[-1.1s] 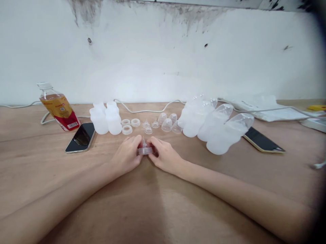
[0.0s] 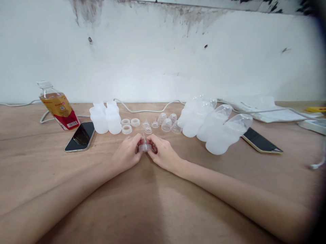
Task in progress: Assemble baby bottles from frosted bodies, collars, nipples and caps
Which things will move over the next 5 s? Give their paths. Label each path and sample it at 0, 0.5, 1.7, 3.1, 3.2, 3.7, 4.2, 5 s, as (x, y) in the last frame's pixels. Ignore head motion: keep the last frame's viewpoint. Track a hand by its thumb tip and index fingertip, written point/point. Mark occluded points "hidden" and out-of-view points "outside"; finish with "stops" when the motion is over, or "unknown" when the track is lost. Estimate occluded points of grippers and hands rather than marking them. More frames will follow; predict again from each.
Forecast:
collar with clear nipple: (145, 146) (148, 149) (148, 139) (157, 130) (154, 134) (154, 140) stops
frosted bottle body: (114, 120) (114, 120) (114, 121) (136, 137) (138, 140) (135, 143) stops
left hand: (139, 148)/(143, 147) (143, 149)/(146, 147) (118, 118)/(109, 102) (139, 145)/(137, 135) (139, 146)/(138, 137) (138, 147)/(139, 140) (138, 149)/(139, 134) (136, 150)/(135, 136)
right hand: (151, 150)/(147, 147) (153, 149)/(149, 147) (149, 143)/(153, 133) (157, 135)/(157, 125) (155, 139)/(155, 127) (152, 149)/(148, 134) (151, 145)/(149, 133) (151, 147)/(149, 134)

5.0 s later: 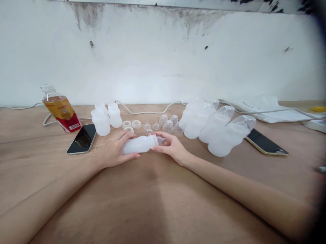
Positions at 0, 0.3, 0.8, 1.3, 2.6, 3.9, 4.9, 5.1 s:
collar with clear nipple: (155, 141) (155, 141) (154, 142) (153, 144) (153, 145) (152, 137) (142, 127) (144, 127)
frosted bottle body: (138, 145) (138, 145) (138, 146) (137, 148) (138, 148) (138, 145) (132, 137) (132, 137)
clear dome cap: (178, 129) (178, 129) (178, 129) (178, 129) (178, 129) (174, 127) (154, 135) (155, 135)
left hand: (137, 153)/(136, 138) (139, 152)/(138, 140) (140, 154)/(139, 138) (141, 156)/(143, 137) (138, 152)/(142, 136) (142, 152)/(138, 138) (136, 142)/(131, 132) (137, 143)/(132, 132)
right hand: (152, 150)/(150, 136) (153, 149)/(150, 136) (151, 151)/(149, 138) (150, 153)/(148, 140) (149, 152)/(149, 142) (167, 125)/(166, 121) (161, 133)/(157, 133) (160, 133)/(157, 133)

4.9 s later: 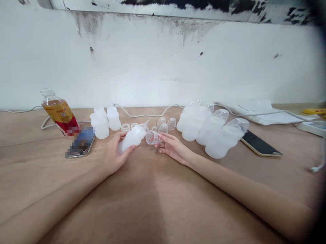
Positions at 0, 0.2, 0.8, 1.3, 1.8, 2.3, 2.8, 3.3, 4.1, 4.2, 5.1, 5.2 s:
collar with clear nipple: (141, 130) (142, 130) (145, 134) (151, 137) (149, 143) (149, 142) (199, 128) (205, 125) stops
frosted bottle body: (130, 140) (131, 140) (133, 143) (136, 146) (136, 151) (136, 149) (192, 141) (199, 139) stops
clear dome cap: (153, 138) (153, 138) (158, 133) (159, 134) (156, 141) (156, 139) (204, 120) (210, 118) stops
left hand: (135, 145)/(130, 135) (135, 145)/(131, 135) (137, 147)/(133, 138) (139, 152)/(137, 141) (140, 156)/(139, 144) (141, 155)/(140, 144) (145, 162)/(147, 144) (144, 161)/(148, 145) (141, 179)/(147, 150) (141, 179)/(146, 150) (133, 150)/(132, 135) (133, 150)/(133, 138)
right hand: (159, 136)/(156, 136) (158, 136)/(155, 136) (162, 134)/(160, 128) (159, 139)/(156, 127) (156, 148)/(150, 134) (154, 147)/(149, 133) (194, 125)/(201, 120) (202, 124)/(208, 118) (149, 176)/(142, 147) (146, 182)/(141, 152) (154, 146)/(149, 139) (153, 142)/(149, 135)

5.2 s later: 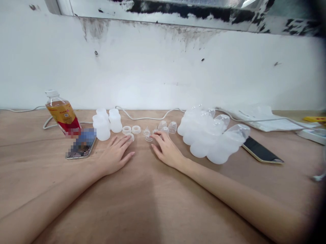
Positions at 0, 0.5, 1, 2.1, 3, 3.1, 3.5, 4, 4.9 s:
translucent screw collar: (129, 138) (132, 151) (134, 152) (140, 152) (144, 153) (145, 153) (142, 156) stops
clear silicone nipple: (149, 138) (150, 137) (151, 149) (143, 154) (144, 156) (144, 156) (143, 155) (143, 152) (142, 155)
left hand: (134, 153)/(134, 140) (135, 155)/(139, 143) (133, 157)/(134, 150) (139, 155)/(142, 144) (140, 157)/(143, 149) (138, 155)/(141, 152) (138, 158)/(141, 155) (136, 158)/(138, 158) (139, 159)/(140, 159)
right hand: (154, 145)/(150, 138) (152, 143)/(147, 140) (154, 153)/(150, 152) (147, 154)/(142, 151) (148, 154)/(142, 148) (148, 156)/(142, 150) (149, 157)/(143, 153) (149, 160)/(141, 150) (147, 159)/(140, 154)

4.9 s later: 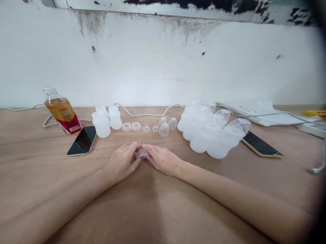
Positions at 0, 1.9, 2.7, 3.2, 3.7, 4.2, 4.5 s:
translucent screw collar: (142, 154) (150, 144) (155, 136) (153, 143) (154, 144) (156, 140) (156, 139)
clear silicone nipple: (142, 151) (154, 140) (158, 135) (160, 141) (161, 143) (163, 140) (163, 139)
frosted bottle body: (102, 125) (103, 124) (128, 140) (135, 148) (136, 148) (138, 143) (139, 142)
left hand: (139, 155)/(140, 155) (105, 126)/(100, 120) (127, 146)/(126, 133) (134, 152)/(141, 140) (135, 154)/(141, 139) (129, 148)/(131, 135) (128, 145)/(130, 132)
right hand: (147, 155)/(140, 150) (154, 144)/(150, 138) (159, 136)/(155, 133) (152, 151)/(152, 137) (151, 153)/(149, 138) (152, 148)/(152, 135) (153, 147)/(153, 135)

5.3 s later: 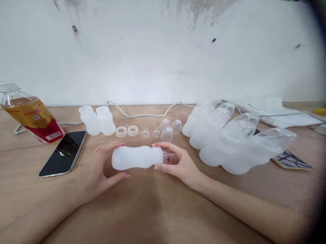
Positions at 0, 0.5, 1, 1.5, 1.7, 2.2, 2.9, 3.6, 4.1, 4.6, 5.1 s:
translucent screw collar: (158, 156) (160, 160) (158, 158) (145, 142) (138, 136) (134, 133) (141, 146) (146, 155) (148, 160) (181, 123) (197, 117)
clear silicone nipple: (167, 157) (169, 160) (167, 158) (153, 140) (146, 131) (140, 127) (147, 142) (154, 151) (156, 156) (191, 116) (201, 110)
frosted bottle body: (134, 158) (134, 162) (134, 162) (123, 151) (120, 149) (117, 150) (121, 158) (125, 166) (126, 169) (161, 141) (191, 132)
clear dome cap: (167, 135) (167, 135) (167, 135) (167, 135) (166, 136) (160, 142) (159, 141) (156, 151) (157, 155) (193, 116) (202, 109)
left hand: (124, 168)/(123, 145) (118, 167)/(125, 158) (126, 173)/(129, 154) (121, 161)/(115, 149) (120, 159)/(113, 146) (116, 153)/(118, 145) (120, 161)/(125, 150) (123, 173)/(129, 155) (125, 176)/(132, 158) (124, 170)/(126, 145) (170, 132)/(173, 123)
right hand: (154, 170)/(153, 148) (154, 173)/(152, 153) (154, 173)/(151, 151) (164, 152)/(163, 146) (165, 147)/(164, 129) (167, 140)/(162, 133) (166, 141)/(163, 133) (160, 159)/(154, 142) (159, 168)/(154, 148) (189, 129)/(181, 108) (197, 112)/(194, 105)

